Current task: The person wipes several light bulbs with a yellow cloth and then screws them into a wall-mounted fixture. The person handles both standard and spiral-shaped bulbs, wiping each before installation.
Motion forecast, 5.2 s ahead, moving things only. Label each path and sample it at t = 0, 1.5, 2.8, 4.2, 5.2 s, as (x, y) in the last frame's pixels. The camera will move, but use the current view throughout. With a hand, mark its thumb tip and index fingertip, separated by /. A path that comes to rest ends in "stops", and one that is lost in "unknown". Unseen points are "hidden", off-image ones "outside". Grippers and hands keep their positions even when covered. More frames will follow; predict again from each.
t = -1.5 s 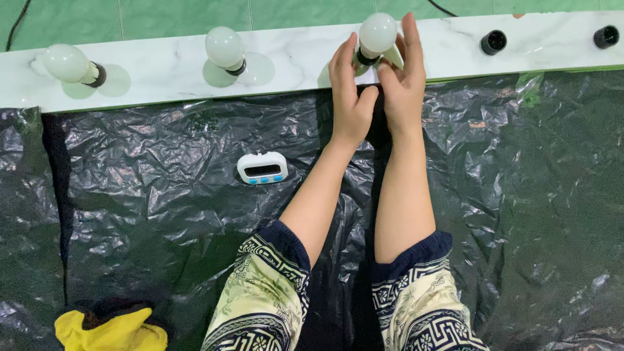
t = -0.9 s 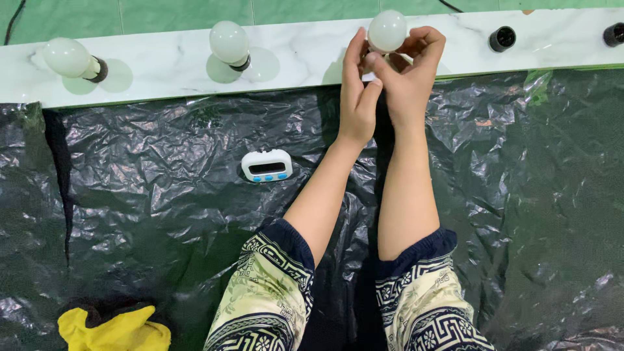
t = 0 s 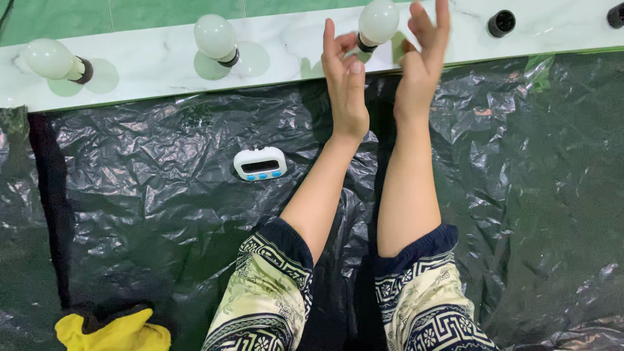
left hand: (357, 63)/(328, 21) (354, 74)/(318, 28) (361, 64)/(337, 18) outside (463, 103)/(470, 68)
right hand: (410, 58)/(437, 11) (418, 37)/(430, 4) (410, 53)/(405, 20) outside (471, 100)/(526, 60)

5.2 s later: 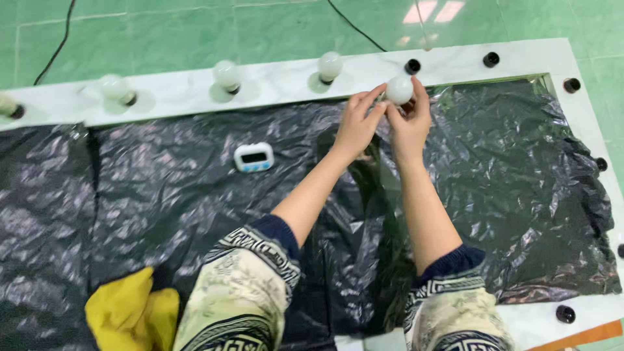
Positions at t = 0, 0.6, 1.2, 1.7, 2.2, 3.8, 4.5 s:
white round light bulb: (399, 91) (431, 53) (414, 63) hidden hidden hidden hidden
left hand: (382, 105)/(384, 85) (410, 75)/(418, 51) (403, 78)/(407, 54) (403, 79)/(402, 68) unknown
right hand: (388, 104)/(414, 79) (416, 91)/(445, 57) (415, 88)/(433, 62) (414, 89)/(435, 65) (412, 84)/(430, 68) (422, 79)/(426, 73) (424, 86)/(436, 71)

